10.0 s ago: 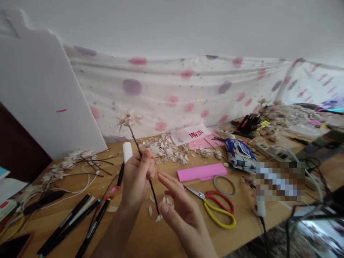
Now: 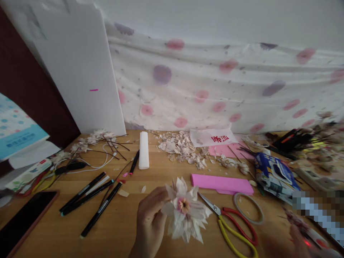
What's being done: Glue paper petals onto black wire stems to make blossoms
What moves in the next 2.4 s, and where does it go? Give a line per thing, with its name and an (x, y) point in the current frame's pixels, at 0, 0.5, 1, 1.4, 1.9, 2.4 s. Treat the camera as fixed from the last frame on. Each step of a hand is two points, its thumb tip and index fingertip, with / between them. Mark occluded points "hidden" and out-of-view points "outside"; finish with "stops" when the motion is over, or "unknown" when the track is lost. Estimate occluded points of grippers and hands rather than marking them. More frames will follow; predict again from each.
paper blossom on black wire stem: (182, 211) (184, 215) (187, 219) (194, 224) (197, 225) (194, 225)
floral-patterned hot glue gun: hidden hidden hidden outside (238, 253) (234, 251)

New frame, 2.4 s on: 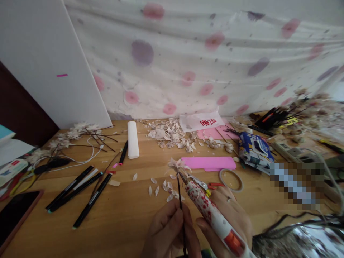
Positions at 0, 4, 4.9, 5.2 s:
paper blossom on black wire stem: (180, 201) (128, 184) (129, 188) (125, 178)
floral-patterned hot glue gun: (213, 216) (269, 194) stops
left hand: (176, 209)/(185, 221) (133, 179)/(132, 180) (133, 178)/(133, 179) (131, 170)/(131, 172)

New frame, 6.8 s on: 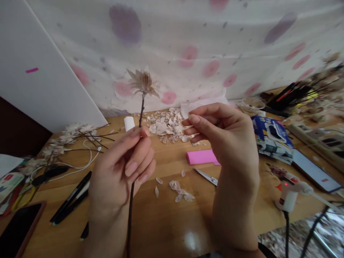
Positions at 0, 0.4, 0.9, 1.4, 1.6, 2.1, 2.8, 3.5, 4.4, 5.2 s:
paper blossom on black wire stem: (139, 140) (146, 136) (152, 142) (163, 141) (164, 143) (164, 138) (177, 144) (180, 147) (183, 148) (180, 142)
small pale paper petal: (188, 122) (170, 139) (170, 137) (173, 153) (168, 155) (185, 151) (194, 118) (195, 120) (196, 119) hidden
left hand: (139, 137)/(150, 138) (158, 130)/(155, 133) (171, 132)/(165, 138) (176, 141)/(173, 149) (177, 145)/(171, 151) (170, 132)/(172, 152) (182, 144)/(185, 164) (184, 148)/(187, 168) (186, 151)/(191, 166) (185, 149)/(188, 163)
right hand: (188, 117)/(192, 115) (172, 136)/(173, 123) (171, 140)/(171, 128) (174, 155)/(164, 146) (174, 158)/(164, 152) (187, 145)/(184, 151) (206, 124)/(199, 124) (205, 122)/(204, 123) (204, 122)/(208, 124) (205, 122)/(213, 110)

